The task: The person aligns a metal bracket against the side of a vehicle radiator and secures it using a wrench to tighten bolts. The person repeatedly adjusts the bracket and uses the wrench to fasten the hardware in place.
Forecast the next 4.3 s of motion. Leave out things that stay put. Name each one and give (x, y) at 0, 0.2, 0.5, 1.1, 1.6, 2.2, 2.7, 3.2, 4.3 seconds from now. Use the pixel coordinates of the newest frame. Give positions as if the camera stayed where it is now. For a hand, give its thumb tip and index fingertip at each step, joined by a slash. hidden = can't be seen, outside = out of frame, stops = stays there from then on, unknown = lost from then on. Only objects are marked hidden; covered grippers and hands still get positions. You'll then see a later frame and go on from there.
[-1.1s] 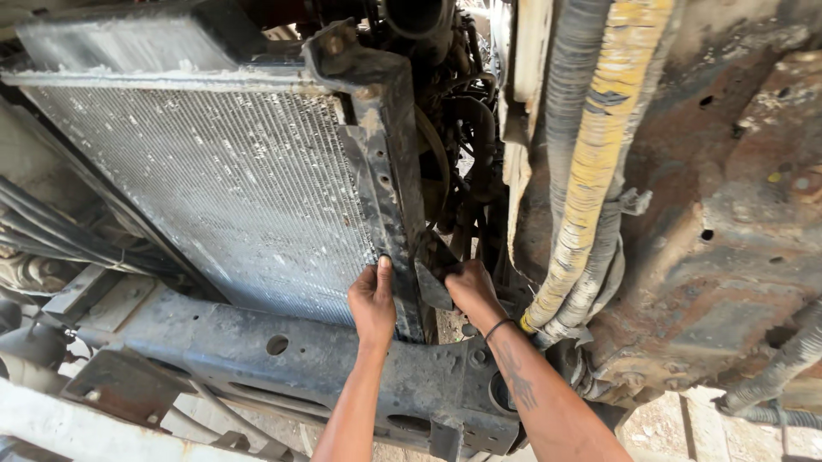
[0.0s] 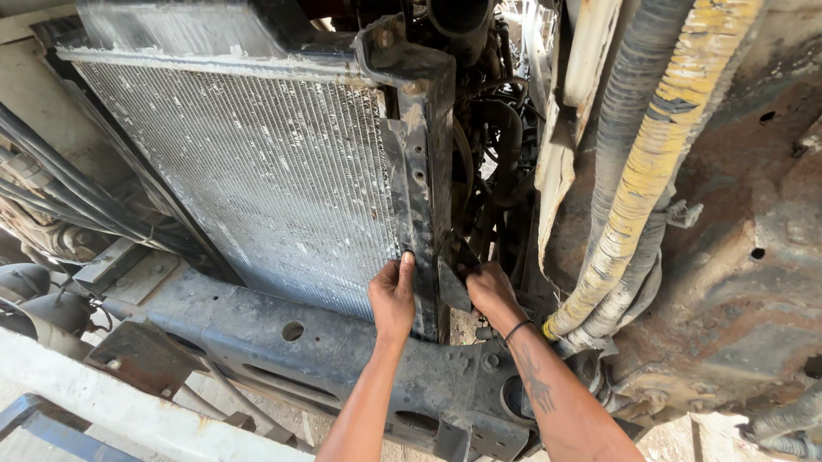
right hand: (464, 272)/(469, 292) (473, 281)/(469, 288) (464, 269)/(470, 291) (470, 270)/(470, 286) (479, 276)/(480, 289) (472, 275)/(475, 294) (459, 271)/(469, 295) (463, 272)/(458, 271) (461, 274)/(467, 292)

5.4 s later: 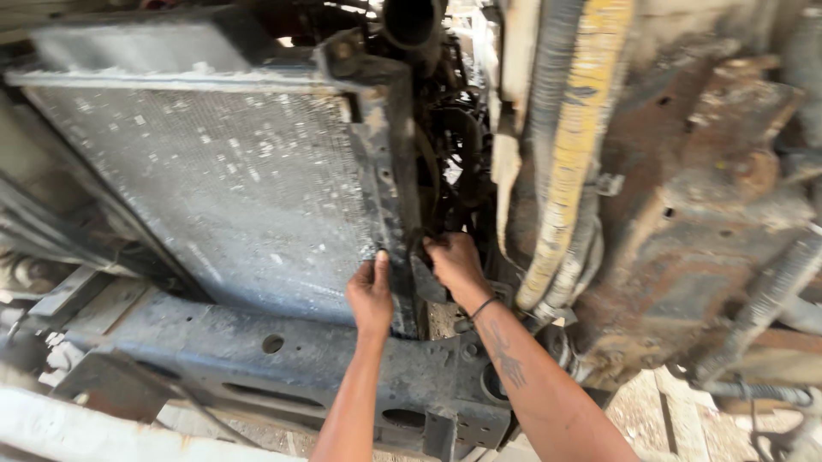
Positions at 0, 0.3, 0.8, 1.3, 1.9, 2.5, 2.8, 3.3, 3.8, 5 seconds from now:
left hand: (382, 254)/(385, 280) (382, 252)/(383, 278) (380, 249)/(382, 277) (381, 249)/(385, 274) (386, 255)/(386, 276) (385, 256)/(390, 265) (390, 253)/(393, 262) (397, 249)/(399, 256) (397, 251)/(398, 266) (414, 233)/(414, 230)
right hand: (423, 236)/(429, 256) (427, 230)/(431, 247) (425, 231)/(432, 251) (426, 234)/(432, 244) (419, 268)/(427, 269) (400, 258)/(425, 270) (405, 250)/(429, 263) (416, 243)/(430, 253) (461, 245)/(451, 258) (452, 237)/(454, 240)

